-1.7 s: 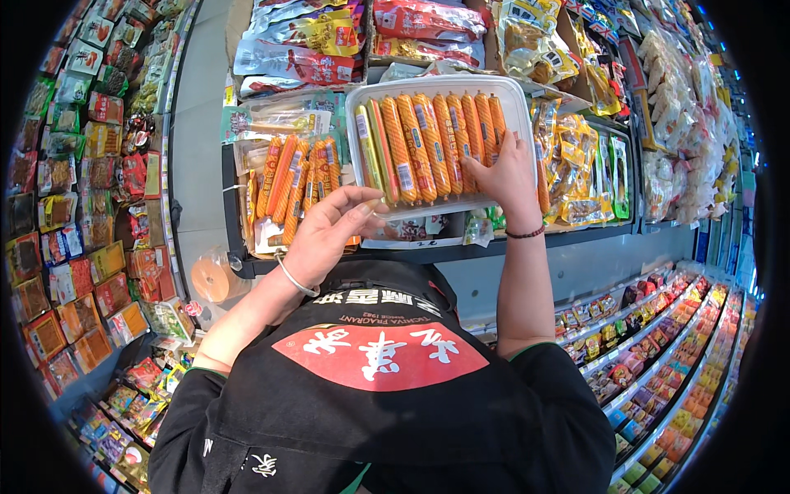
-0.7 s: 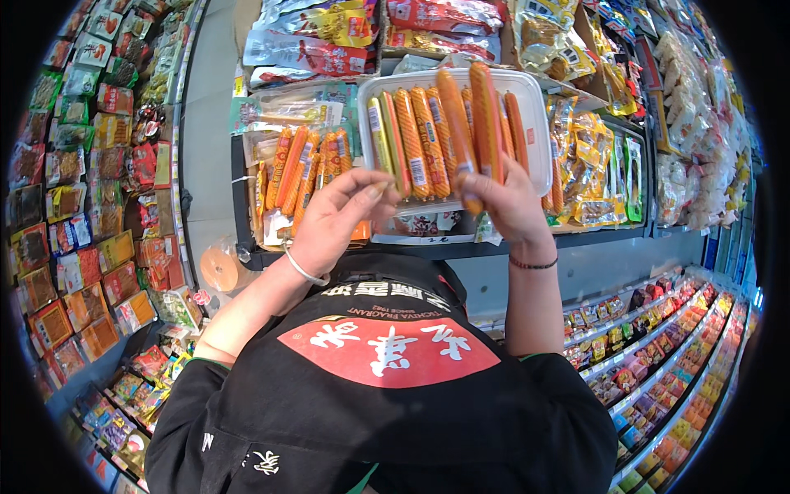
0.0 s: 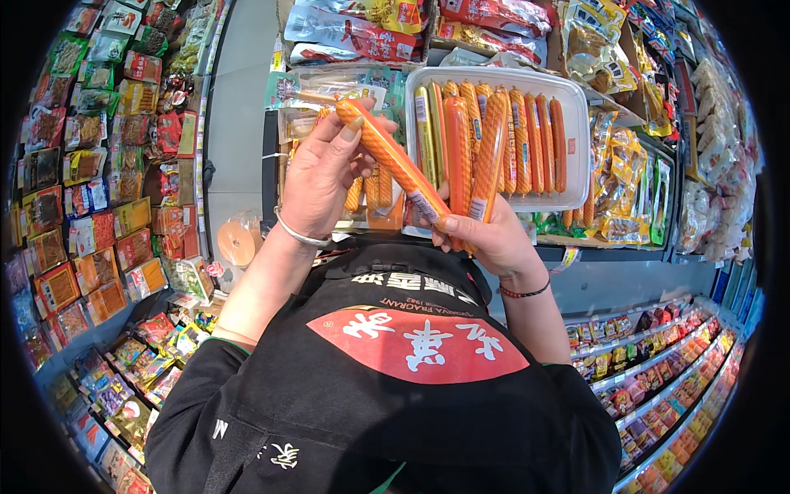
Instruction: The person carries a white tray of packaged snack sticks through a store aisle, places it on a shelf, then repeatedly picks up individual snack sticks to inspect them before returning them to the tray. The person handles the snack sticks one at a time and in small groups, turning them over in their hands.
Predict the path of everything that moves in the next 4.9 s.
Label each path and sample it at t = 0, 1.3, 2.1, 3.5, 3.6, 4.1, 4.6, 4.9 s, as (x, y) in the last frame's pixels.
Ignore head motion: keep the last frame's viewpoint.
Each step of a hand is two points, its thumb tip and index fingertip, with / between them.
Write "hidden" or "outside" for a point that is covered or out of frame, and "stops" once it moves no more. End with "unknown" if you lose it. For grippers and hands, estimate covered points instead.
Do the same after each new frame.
bunch of orange sausage sticks: (457, 167) (443, 176) (438, 179) (434, 181) (432, 182) (427, 184) (399, 183) (383, 178)
left hand: (350, 122)/(369, 104) (362, 128)/(380, 124) (367, 140)/(385, 130) (356, 133)/(384, 135) (355, 134)/(384, 136) (361, 138)/(385, 137) (386, 147)/(386, 155) (346, 124)/(351, 138)
right hand: (442, 220)/(433, 203) (431, 224)/(422, 204) (428, 225)/(418, 208) (425, 231)/(413, 210) (425, 232)/(413, 210) (421, 234)/(409, 212) (416, 229)/(401, 215) (423, 225)/(408, 206)

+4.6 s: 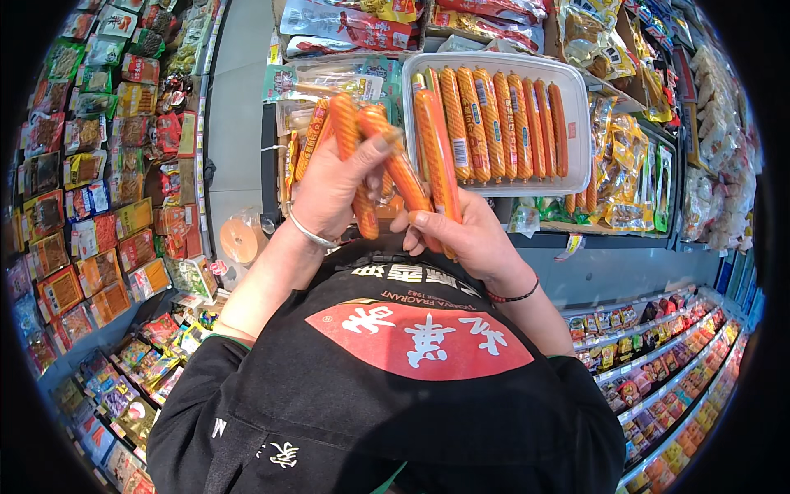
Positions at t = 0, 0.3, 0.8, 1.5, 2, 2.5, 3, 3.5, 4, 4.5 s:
bunch of orange sausage sticks: (397, 167) (381, 162) (380, 163) (383, 161) (378, 168) stops
left hand: (383, 130)/(384, 140) (343, 108)/(349, 123) (342, 108)/(359, 123) (361, 122)/(376, 122) (358, 133)/(371, 115) (356, 135)/(361, 122) (356, 141)/(362, 118) (350, 138)/(361, 117) (343, 138)/(356, 114) (342, 138)/(355, 115)
right hand: (416, 213)/(401, 200) (423, 209)/(408, 191) (425, 211)/(407, 201) (422, 212)/(408, 197) (438, 193)/(423, 183) (432, 205)/(424, 186) (435, 203)/(432, 179) (440, 209)/(432, 180) (438, 217)/(431, 180) (433, 219)/(429, 180)

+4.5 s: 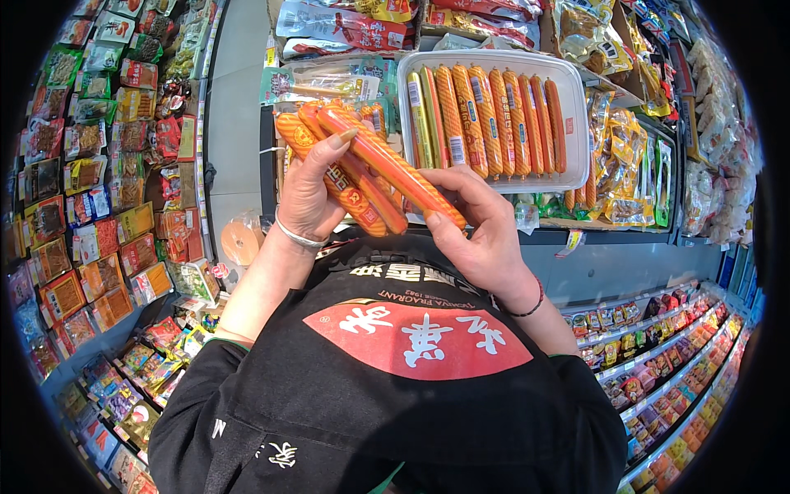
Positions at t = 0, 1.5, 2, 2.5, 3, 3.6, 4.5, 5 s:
bunch of orange sausage sticks: (370, 167) (515, 143) (608, 162) stops
left hand: (338, 138)/(351, 116) (457, 178)/(460, 134) (401, 156)/(416, 141) (402, 161)/(416, 150) (396, 164)/(411, 155) (402, 164)/(416, 159) (407, 168)/(421, 166) unknown
right hand: (430, 218)/(424, 178) (475, 188)/(502, 132) (596, 178)/(622, 167) (599, 139)/(606, 132) (516, 114)/(557, 102) (466, 142)/(506, 117) (471, 140)/(509, 116) (478, 139)/(493, 125)

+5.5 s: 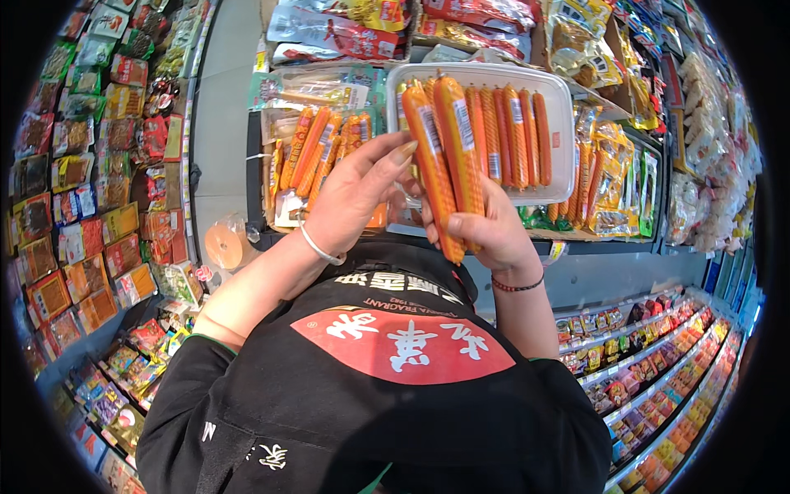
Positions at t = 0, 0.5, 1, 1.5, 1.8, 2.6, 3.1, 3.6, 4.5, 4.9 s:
bunch of orange sausage sticks: (449, 161) (431, 172) (422, 177) (425, 180) (427, 180) (391, 186) (387, 189) (387, 192) (446, 164) (371, 168)
orange sausage stick: (432, 170) (391, 168) (388, 173) (387, 176) (387, 175) (345, 182) (340, 183) (338, 186) (317, 151) hidden
left hand: (399, 153)/(415, 147) (364, 133)/(373, 119) (354, 135)/(368, 131) (345, 143)/(365, 131) (348, 151)/(366, 135) (379, 145)/(380, 149) (347, 131)/(376, 132) (341, 136)/(376, 129) (330, 147)/(324, 137) (390, 153)/(392, 135)
right hand: (449, 218)/(429, 166) (433, 228)/(419, 185) (425, 236)/(411, 184) (427, 238)/(414, 188) (428, 239)/(414, 184) (400, 234)/(410, 185) (417, 222)/(416, 192) (419, 225)/(415, 191) (451, 183)/(427, 165) (408, 209)/(404, 166)

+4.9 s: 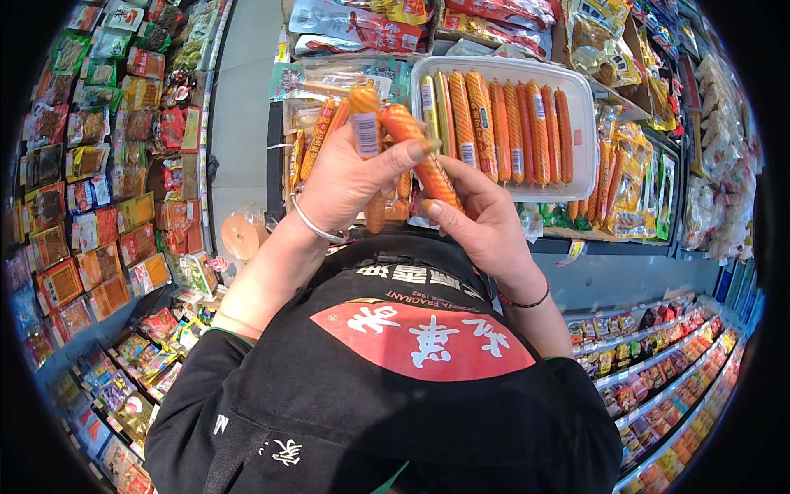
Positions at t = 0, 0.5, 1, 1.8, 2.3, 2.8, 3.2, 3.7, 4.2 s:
bunch of orange sausage sticks: (401, 154) (375, 154) (372, 158) (376, 162) (390, 174) (615, 159) (619, 177) (620, 180) (622, 184)
left hand: (417, 142)/(417, 125) (368, 128)/(372, 106) (364, 126)/(363, 126) (356, 123)/(367, 127) (367, 125)/(393, 124) (421, 162)/(433, 136) (403, 158)/(416, 146) (407, 161)/(421, 154) (407, 165)/(421, 159)
right hand: (432, 200)/(429, 157) (446, 200)/(423, 185) (432, 214)/(421, 183) (446, 206)/(420, 190) (424, 220)/(420, 190) (584, 175)/(582, 168) (614, 189)/(618, 193) (586, 141)/(600, 129) (526, 124)/(558, 121)

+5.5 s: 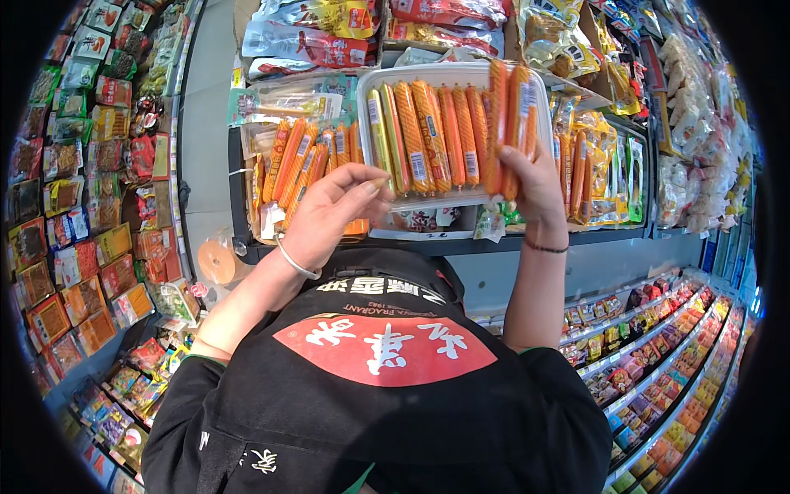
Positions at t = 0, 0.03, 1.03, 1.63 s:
bunch of orange sausage sticks: (512, 130) (504, 132) (415, 165) (416, 168)
orange sausage stick: (495, 127) (488, 130) (376, 168) (335, 195)
left hand: (373, 184)/(386, 176) (376, 182)/(390, 174) (377, 174)/(377, 146) (356, 171)/(361, 167)
right hand: (503, 147)/(505, 126) (497, 152)/(498, 129) (402, 210)/(404, 164) (399, 220)/(398, 175)

